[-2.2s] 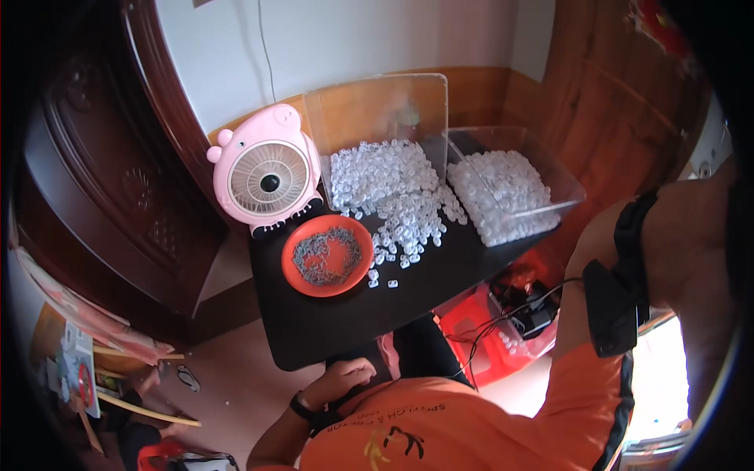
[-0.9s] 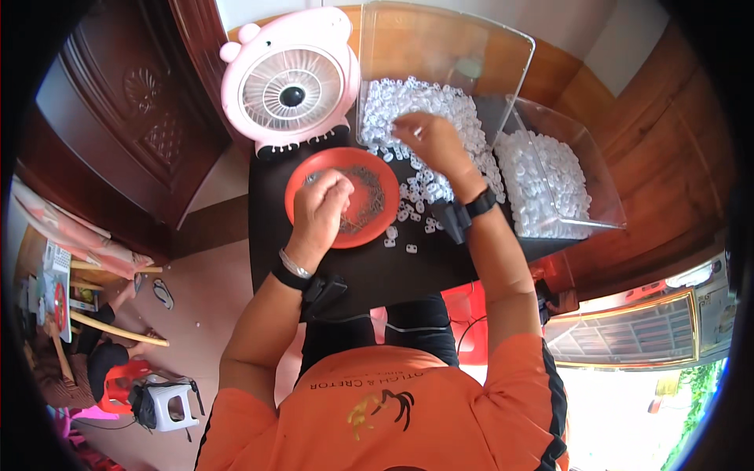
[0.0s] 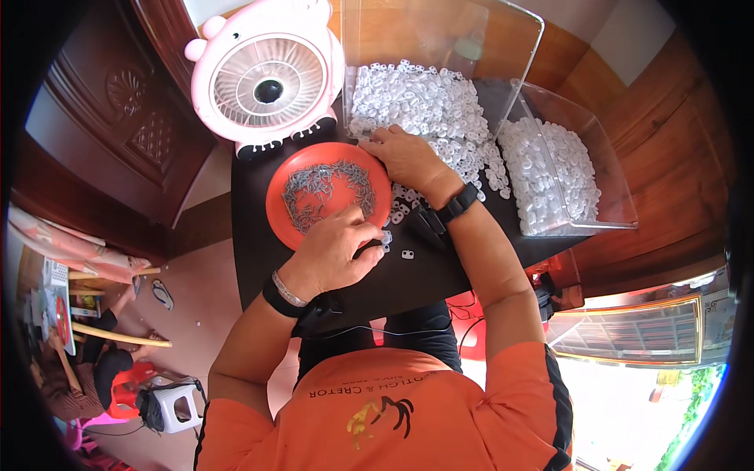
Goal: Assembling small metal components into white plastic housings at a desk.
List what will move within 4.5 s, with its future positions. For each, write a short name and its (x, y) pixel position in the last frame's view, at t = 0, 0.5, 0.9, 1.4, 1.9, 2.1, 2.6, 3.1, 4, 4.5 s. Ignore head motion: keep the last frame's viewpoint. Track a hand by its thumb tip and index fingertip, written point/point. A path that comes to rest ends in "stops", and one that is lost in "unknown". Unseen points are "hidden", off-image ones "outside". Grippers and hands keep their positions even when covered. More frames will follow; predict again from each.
orange bowl of metal pins: (329, 197) (319, 197) (316, 198) (303, 195) (299, 195) (301, 195) (322, 192) (330, 189) (331, 195) (331, 195)
white plastic housing base: hidden hidden hidden hidden hidden hidden hidden hidden (355, 177) (333, 189)
left hand: (377, 252)/(378, 242) (367, 233)/(370, 231) (358, 237)/(356, 217) (332, 223)/(330, 210) (335, 223)/(330, 213) (337, 223)/(331, 214) (359, 229)/(355, 217) (360, 235)/(361, 218) (343, 202)/(343, 196) (335, 192)/(335, 205)
right hand: (381, 157)/(368, 149) (417, 150)/(412, 147) (380, 164)/(363, 153) (382, 171)/(373, 167) (382, 206)/(380, 194) (374, 232)/(370, 220) (414, 149)/(408, 144) (410, 149)/(404, 147) (363, 171)/(353, 165) (346, 194)/(340, 185)

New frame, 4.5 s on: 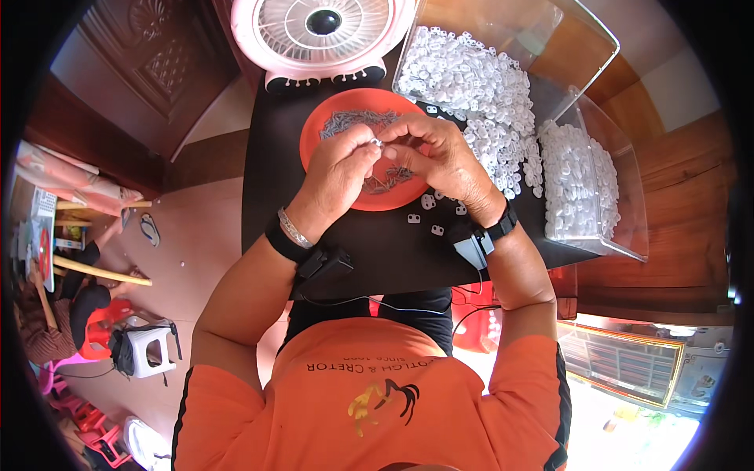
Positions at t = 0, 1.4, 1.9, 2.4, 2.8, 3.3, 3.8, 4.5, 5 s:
white plastic housing base: (376, 142) (371, 140) (376, 144) (385, 153) (379, 147) (388, 156) (372, 139) (384, 152) (385, 156)
right hand: (390, 151)/(386, 140) (398, 140)/(391, 134) (396, 136)/(390, 135) (386, 145)/(387, 147) (388, 147)/(389, 151) (388, 148)/(393, 154) (394, 142)/(394, 144) (394, 145)/(398, 147) (396, 147)/(400, 151)

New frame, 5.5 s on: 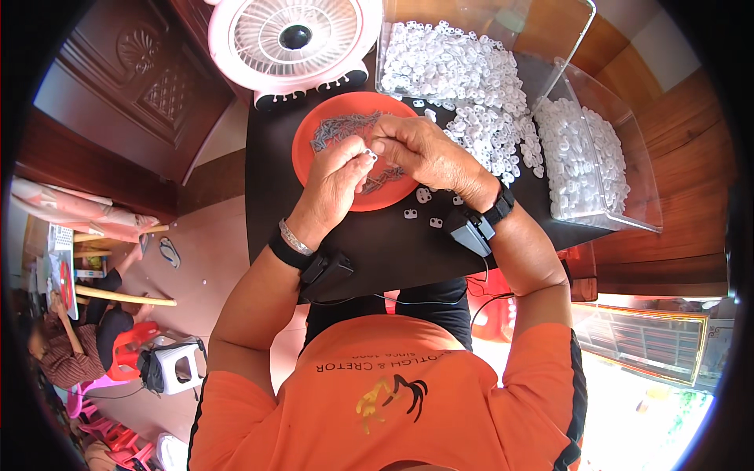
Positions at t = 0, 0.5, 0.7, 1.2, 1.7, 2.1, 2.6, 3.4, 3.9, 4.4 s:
white plastic housing base: (370, 155) (360, 148) (357, 145) (363, 148) (360, 143) (355, 141) (354, 141) (361, 146) stops
white plastic housing cover: hidden hidden hidden hidden (384, 129) (367, 141) (366, 144) (371, 131) stops
left hand: (371, 157)/(367, 171) (359, 149)/(359, 164) (356, 146)/(355, 163) (361, 150)/(358, 165) (358, 144)/(362, 159) (355, 143)/(363, 157) (351, 140)/(359, 154) (359, 147)/(361, 162) stops
right hand: (376, 149)/(380, 148) (414, 106)/(417, 108) (443, 112)/(443, 106) (432, 120)/(428, 117) (392, 126)/(381, 121) (380, 144)/(366, 134) (374, 149)/(361, 137) (381, 130)/(373, 124) stops

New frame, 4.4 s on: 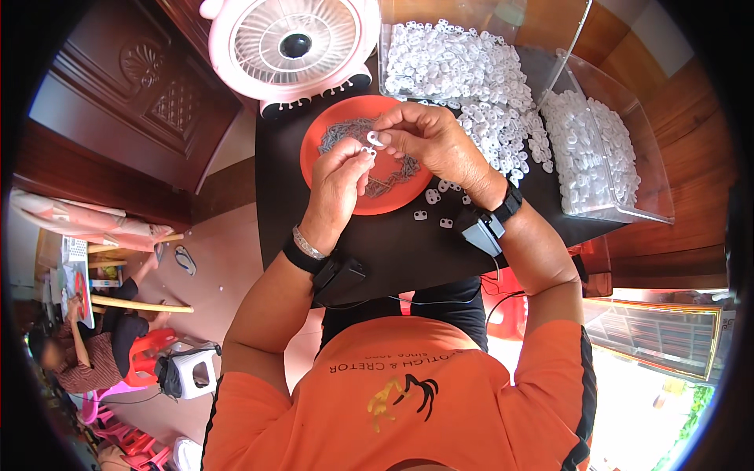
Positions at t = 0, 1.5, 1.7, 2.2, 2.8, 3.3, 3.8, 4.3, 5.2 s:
white plastic housing cover: (375, 139) (370, 151) (371, 156) (372, 148) (366, 153) hidden hidden hidden hidden
left hand: (367, 152)/(371, 167) (356, 148)/(371, 159) (355, 149)/(371, 167) (356, 145)/(370, 158) (348, 150)/(361, 156) (345, 140)/(355, 136) (355, 139)/(362, 140) (357, 138)/(364, 140) (357, 145)/(368, 153)
right hand: (384, 138)/(376, 130) (363, 171)/(365, 148) (364, 166)/(369, 153) (364, 169)/(364, 143) (363, 175)/(362, 154) (538, 60)/(546, 39) (459, 99)/(452, 94) (439, 104)/(439, 103) (372, 149)/(360, 134)

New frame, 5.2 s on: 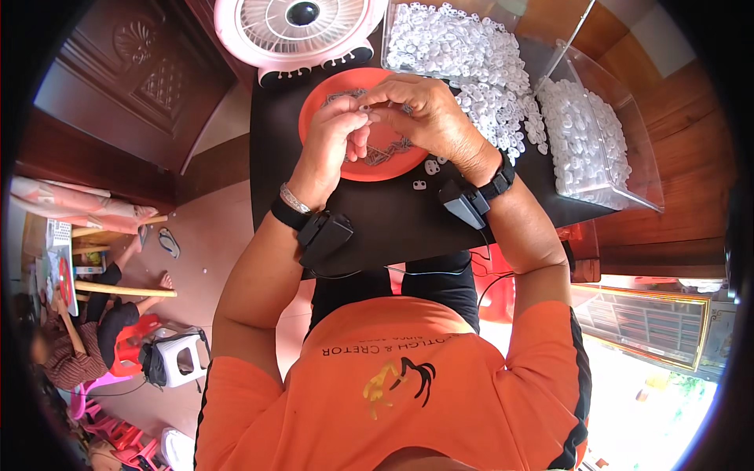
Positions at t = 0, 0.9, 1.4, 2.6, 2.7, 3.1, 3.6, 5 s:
white plastic housing base: (364, 110) (352, 104) (348, 101) (329, 96) (344, 99) (381, 118) (370, 115) hidden
left hand: (360, 113)/(369, 122) (349, 102)/(355, 116) (345, 99)/(352, 114) (329, 97)/(336, 102) (342, 102)/(349, 109) (376, 123)/(376, 123) (368, 114)/(373, 130) (364, 121)/(370, 129)
right hand: (375, 117)/(364, 101) (385, 124)/(383, 120) (374, 130)/(371, 123) (376, 100)/(379, 107) (377, 95)/(384, 106) (372, 104)/(379, 120) (377, 99)/(380, 115) (370, 113)/(373, 114)

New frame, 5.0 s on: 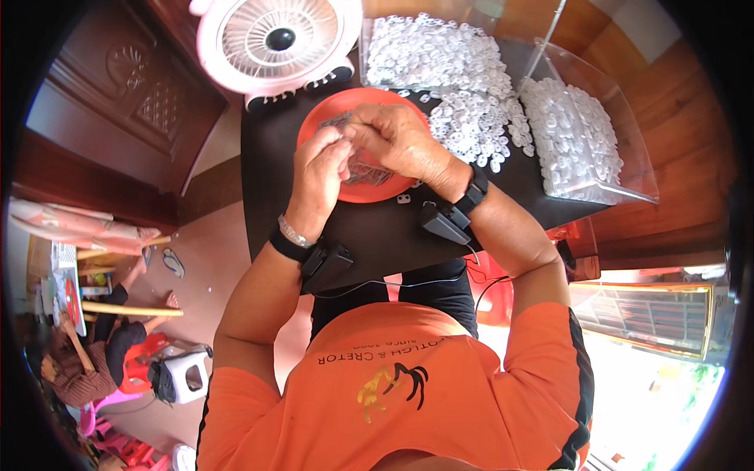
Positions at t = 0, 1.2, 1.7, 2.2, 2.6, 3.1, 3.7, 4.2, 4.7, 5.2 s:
white plastic housing base: hidden (344, 134) (344, 131) (344, 131) (344, 132) (346, 135) (344, 133) (347, 138) (354, 140) (438, 76)
white plastic housing cover: hidden hidden (352, 127) (351, 127) (355, 116) (351, 123) (346, 129) (349, 136) (355, 138) (439, 74)
left hand: (345, 141)/(352, 148) (339, 133)/(348, 147) (341, 131)/(354, 140) (339, 132)/(354, 138) (342, 135)/(353, 143) (345, 136)/(354, 148) (339, 132)/(350, 139) (335, 132)/(353, 140) (338, 134)/(354, 148) (328, 130)/(345, 140)
right hand: (349, 133)/(353, 133) (434, 108)/(433, 103) (361, 125)/(349, 115) (360, 119)/(358, 117) (364, 116)/(360, 112) (361, 123)/(355, 118) (354, 147)/(348, 125) (346, 154)/(343, 126) (349, 151)/(346, 135) (423, 77)/(428, 63)

